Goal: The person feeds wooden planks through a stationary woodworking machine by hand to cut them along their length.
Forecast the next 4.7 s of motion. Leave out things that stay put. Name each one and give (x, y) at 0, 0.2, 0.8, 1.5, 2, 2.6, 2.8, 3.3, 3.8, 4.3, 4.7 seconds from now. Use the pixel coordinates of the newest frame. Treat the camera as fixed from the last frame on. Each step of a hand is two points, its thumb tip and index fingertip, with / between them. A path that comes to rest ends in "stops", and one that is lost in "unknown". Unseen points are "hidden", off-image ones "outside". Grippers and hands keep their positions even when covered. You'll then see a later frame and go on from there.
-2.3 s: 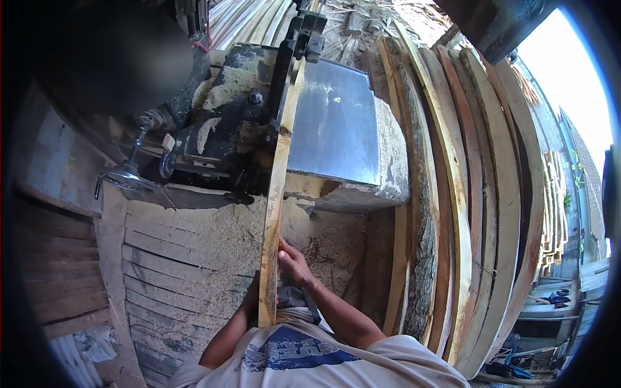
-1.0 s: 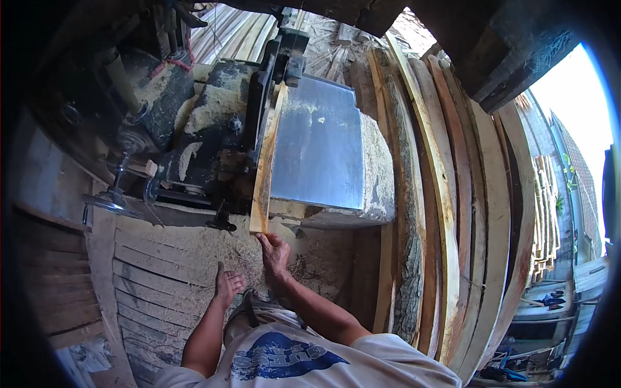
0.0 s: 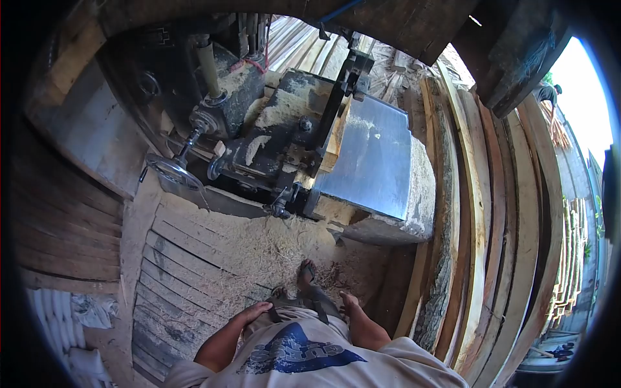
narrow wooden plank: (339, 126) (339, 126) (339, 126) (339, 126) (339, 126) (340, 279) (310, 355) outside outside hidden hidden
left hand: (271, 303)/(274, 307) (264, 308)/(269, 312) (263, 319)/(266, 325) (261, 316)/(256, 318) (274, 362)/(269, 359) outside outside outside outside unknown
right hand: (338, 291)/(343, 292) (342, 301)/(348, 302) (326, 308)/(333, 297) (330, 314)/(337, 311) (355, 315)/(364, 307) (305, 380)/(312, 377) outside outside unknown

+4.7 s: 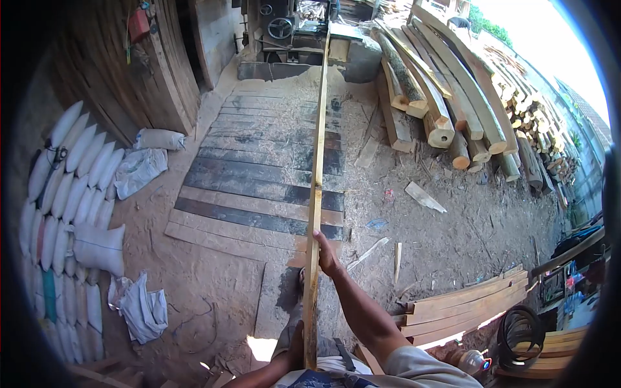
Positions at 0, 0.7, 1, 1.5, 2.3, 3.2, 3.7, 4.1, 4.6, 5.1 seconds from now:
narrow wooden plank: (318, 160) (316, 140) (316, 133) (317, 117) (321, 90) (323, 70) (323, 61) (324, 58) (325, 52) (325, 48)
left hand: (297, 321)/(317, 333) (294, 287)/(309, 304) (294, 269)/(308, 287) (295, 237)/(311, 253) (303, 167)/(318, 178) (311, 114)/(322, 122) (313, 89)/(323, 96) (315, 81)/(323, 86) (315, 74)/(323, 77) (317, 65)/(325, 68)
right hand: (315, 233)/(315, 227) (308, 195)/(308, 199) (307, 181)/(310, 181) (309, 142)/(315, 145) (316, 101)/(318, 106) (321, 69)/(323, 73) (321, 57)/(323, 63) (322, 52)/(324, 57) (323, 45)/(325, 50) (324, 40)/(326, 45)

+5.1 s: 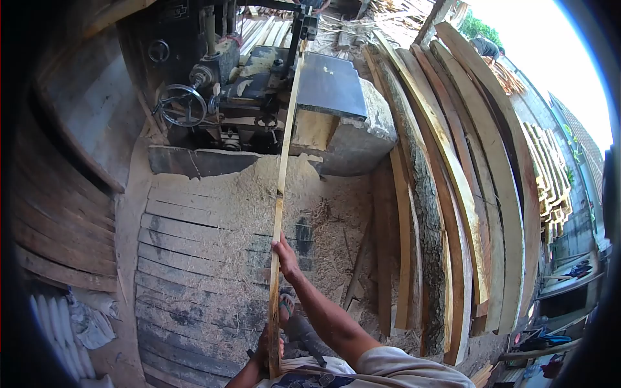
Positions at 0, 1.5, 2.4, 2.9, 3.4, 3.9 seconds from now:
narrow wooden plank: (282, 170) (293, 97) (296, 78) (298, 68) (298, 61) (298, 58)
left hand: (262, 326)/(281, 343) (271, 199)/(285, 216) (289, 142)/(282, 145) (287, 128)/(283, 130) (288, 109)/(284, 109) (293, 93)/(287, 96)
right hand: (272, 242)/(280, 232) (288, 120)/(292, 123) (297, 123)/(294, 130) (297, 118)/(296, 125) (297, 111)/(298, 110) (301, 91)/(297, 99)

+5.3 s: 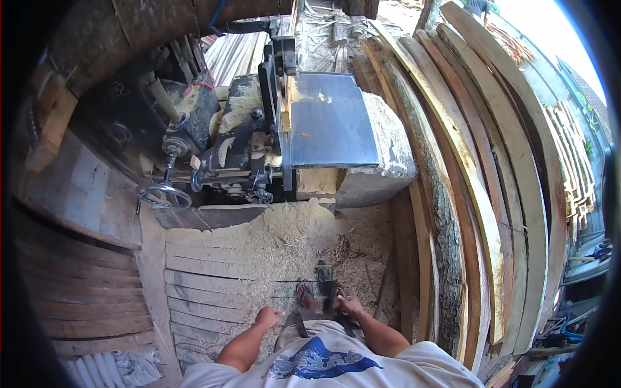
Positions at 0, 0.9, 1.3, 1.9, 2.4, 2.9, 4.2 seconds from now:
left hand: (285, 314)/(280, 316) outside/(364, 378) (408, 379)/(392, 366) (465, 356)/(455, 354) (403, 369)/(389, 370) (417, 371)/(401, 370) (425, 363)/(413, 364)
right hand: (338, 296)/(341, 304) outside outside (487, 364)/(483, 364) (507, 328)/(498, 330) (507, 329)/(499, 329) (509, 329)/(502, 327)

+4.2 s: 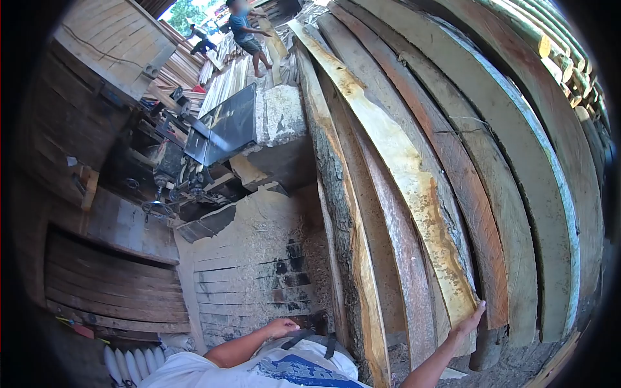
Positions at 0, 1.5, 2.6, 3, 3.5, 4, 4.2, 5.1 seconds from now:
wide pale live-edge plank: (400, 155) (245, 216) (236, 190) (251, 199) (248, 173) (250, 146) (253, 145) (224, 218)
black metal saw fence with adjusting knob: (189, 144) (189, 144) (189, 144) (192, 157) (189, 153) (194, 156) (186, 161) (184, 167)
left hand: (299, 328)/(297, 328) (246, 299)/(260, 302) (191, 207)/(191, 206) (191, 184)/(188, 183) (183, 174)/(184, 178) (193, 188)/(196, 191) (195, 192)/(186, 188) (222, 342)/(232, 340)
right hand: (486, 304)/(477, 299) (283, 373)/(281, 364) (241, 321)/(250, 321) (235, 252)/(245, 262) (233, 248)/(238, 259) (243, 251)/(243, 259) (250, 252)/(249, 261) (230, 335)/(243, 338)

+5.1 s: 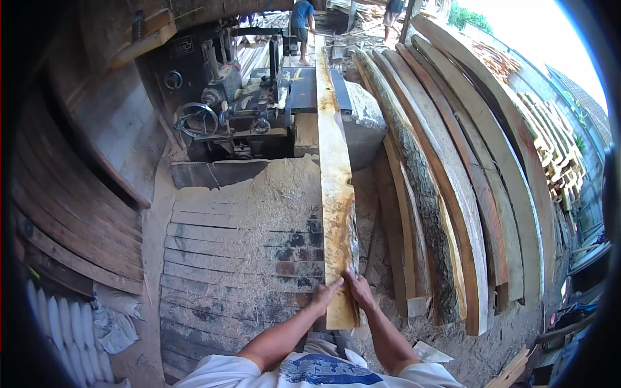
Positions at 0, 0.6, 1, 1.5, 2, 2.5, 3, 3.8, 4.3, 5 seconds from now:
wide pale live-edge plank: (334, 155) (320, 289) outside outside hidden hidden hidden outside outside (282, 351)
left hand: (341, 281)/(341, 282) outside outside unknown
right hand: (347, 271)/(347, 280) outside outside outside unknown

